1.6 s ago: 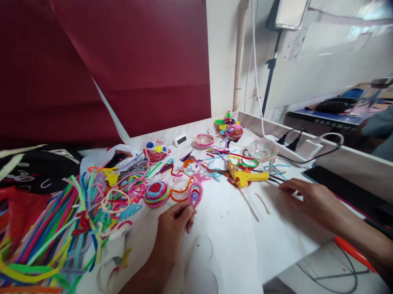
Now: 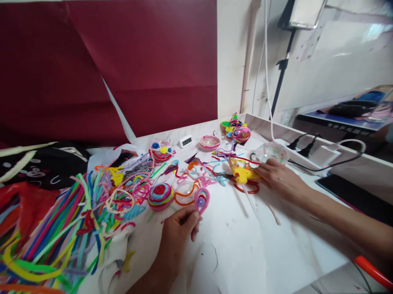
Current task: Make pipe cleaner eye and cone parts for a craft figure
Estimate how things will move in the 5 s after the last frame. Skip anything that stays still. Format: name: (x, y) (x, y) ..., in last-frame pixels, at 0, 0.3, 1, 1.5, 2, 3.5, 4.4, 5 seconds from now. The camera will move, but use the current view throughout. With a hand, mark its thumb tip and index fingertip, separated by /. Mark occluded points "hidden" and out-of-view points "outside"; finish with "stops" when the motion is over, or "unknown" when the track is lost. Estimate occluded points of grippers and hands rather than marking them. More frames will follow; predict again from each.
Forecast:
yellow hot glue gun: (244, 172) (238, 162) (278, 149) (267, 163) (264, 169) (264, 178) stops
red-handled scissors: (242, 184) (242, 184) (242, 184) (242, 184) (242, 184) (249, 186) (232, 224) (232, 223)
left hand: (201, 211)/(202, 217) (199, 210)/(201, 213) (199, 209)/(200, 210) (200, 211)/(201, 210) (200, 210)/(202, 212) (198, 212)/(200, 217) (201, 215)/(204, 218) (201, 220)/(205, 222)
right hand: (257, 177)/(256, 178) (248, 165)/(248, 165) (293, 156)/(291, 152) (282, 168)/(281, 166) (282, 172)/(279, 172) (253, 199)/(250, 178) (233, 231)/(233, 235) (232, 229)/(233, 234)

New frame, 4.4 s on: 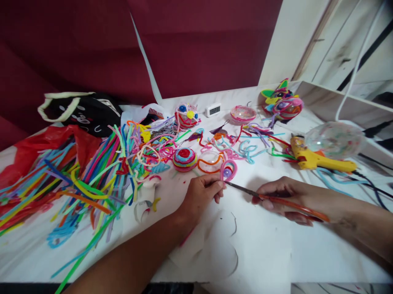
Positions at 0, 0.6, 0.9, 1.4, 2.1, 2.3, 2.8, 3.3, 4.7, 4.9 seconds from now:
red-handled scissors: (273, 200) (273, 199) (274, 203) (276, 206) (262, 207) (261, 206) (261, 202) (260, 199) (257, 203) (257, 201)
long pink pipe cleaner: (187, 235) (187, 235) (189, 235) (188, 236) (190, 234) (190, 234) (197, 219) stops
left hand: (225, 183)/(227, 187) (223, 188)/(228, 191) (222, 185)/(226, 186) (222, 185)/(227, 183) (222, 185)/(227, 182) (222, 185)/(227, 180) (223, 185)/(227, 181) (221, 184)/(222, 173) (222, 184)/(226, 180) (222, 184)/(225, 180)
right hand: (261, 207)/(257, 210) (261, 204)/(257, 208) (261, 205)/(259, 210) (255, 210)/(269, 216) (239, 209)/(260, 219) (239, 208)/(259, 217) (242, 207)/(250, 213) (242, 200)/(243, 209) (237, 210)/(249, 212) (238, 205)/(250, 210)

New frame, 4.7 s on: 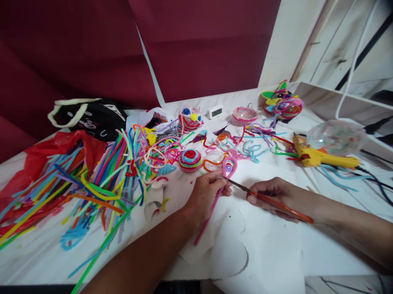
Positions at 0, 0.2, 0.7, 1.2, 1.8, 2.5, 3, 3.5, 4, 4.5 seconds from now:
red-handled scissors: (265, 198) (266, 197) (267, 195) (270, 192) (270, 193) (271, 191) (277, 191) (277, 190) (274, 188) (272, 189)
long pink pipe cleaner: (208, 216) (208, 215) (206, 215) (202, 222) (200, 225) (197, 224) (195, 225) hidden hidden hidden
left hand: (230, 182)/(233, 178) (230, 182)/(232, 178) (229, 180)/(228, 182) (231, 180)/(229, 183) (230, 180)/(229, 184) (230, 179)/(229, 185) (229, 179)/(228, 182) (230, 178)/(229, 181) (229, 179)/(229, 184) (230, 179)/(228, 185)
right hand: (247, 206)/(258, 208) (248, 201)/(258, 206) (251, 202)/(260, 205) (252, 195)/(253, 203) (256, 197)/(254, 204) (255, 196)/(252, 204) (260, 196)/(255, 205) (260, 193)/(254, 204) (255, 193)/(253, 203) (252, 194)/(258, 203)

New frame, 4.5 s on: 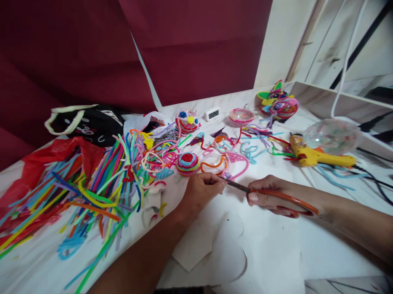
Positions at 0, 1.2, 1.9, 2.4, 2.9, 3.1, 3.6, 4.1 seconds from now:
pink teardrop pipe cleaner eye with blue bead: (227, 176) (231, 186) stops
red-handled scissors: (266, 194) (266, 187) (277, 178) (308, 178) stops
long pink pipe cleaner: hidden hidden (172, 186) (199, 181) (208, 178) (209, 175) (211, 172) (215, 179)
left hand: (226, 182)/(225, 188) (225, 179)/(223, 183) (206, 176)/(204, 176) (215, 175)/(216, 177) (216, 175)/(220, 172) (217, 174)/(220, 174) (218, 175)/(220, 177) (231, 182)/(231, 184)
right hand: (248, 198)/(255, 206) (247, 197)/(260, 202) (272, 175)/(274, 173) (240, 181)/(240, 184) (249, 179)/(245, 179) (250, 184)/(247, 186) (250, 179)/(247, 190) (246, 187)/(246, 188)

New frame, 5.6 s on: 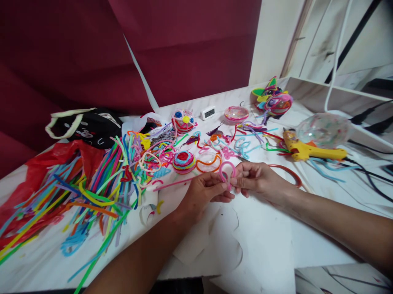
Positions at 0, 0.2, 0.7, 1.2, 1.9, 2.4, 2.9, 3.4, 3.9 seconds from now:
yellow hot glue gun: (310, 151) (310, 151) (310, 151) (310, 151) (310, 151) (310, 151) (310, 151) (294, 145) (297, 141)
left hand: (231, 184)/(227, 183) (231, 184)/(226, 183) (233, 186)/(228, 183) (232, 185)/(226, 181) (234, 189)/(225, 185) (237, 195)/(226, 186) (232, 190)/(221, 182) (231, 188)/(223, 180) (230, 187)/(221, 178)
right hand: (231, 184)/(234, 182) (232, 184)/(234, 182) (229, 184)/(234, 182) (229, 187)/(231, 185) (226, 188)/(231, 188) (231, 193)/(233, 192) (271, 154)/(263, 153) (306, 151)/(297, 141) (309, 149)/(300, 135)

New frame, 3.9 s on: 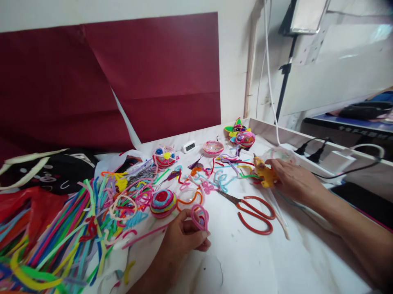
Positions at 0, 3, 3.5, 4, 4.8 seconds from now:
yellow hot glue gun: (266, 173) (252, 222) (244, 229) (247, 227) (247, 227)
left hand: (211, 232)/(202, 221) (206, 229)/(191, 208) (204, 230)/(191, 201) (203, 231)/(193, 201) (204, 230)/(195, 203)
right hand: (277, 180)/(267, 167) (261, 240)/(256, 241) (251, 249)/(246, 245) (258, 251)/(248, 247) (257, 252)/(249, 246)

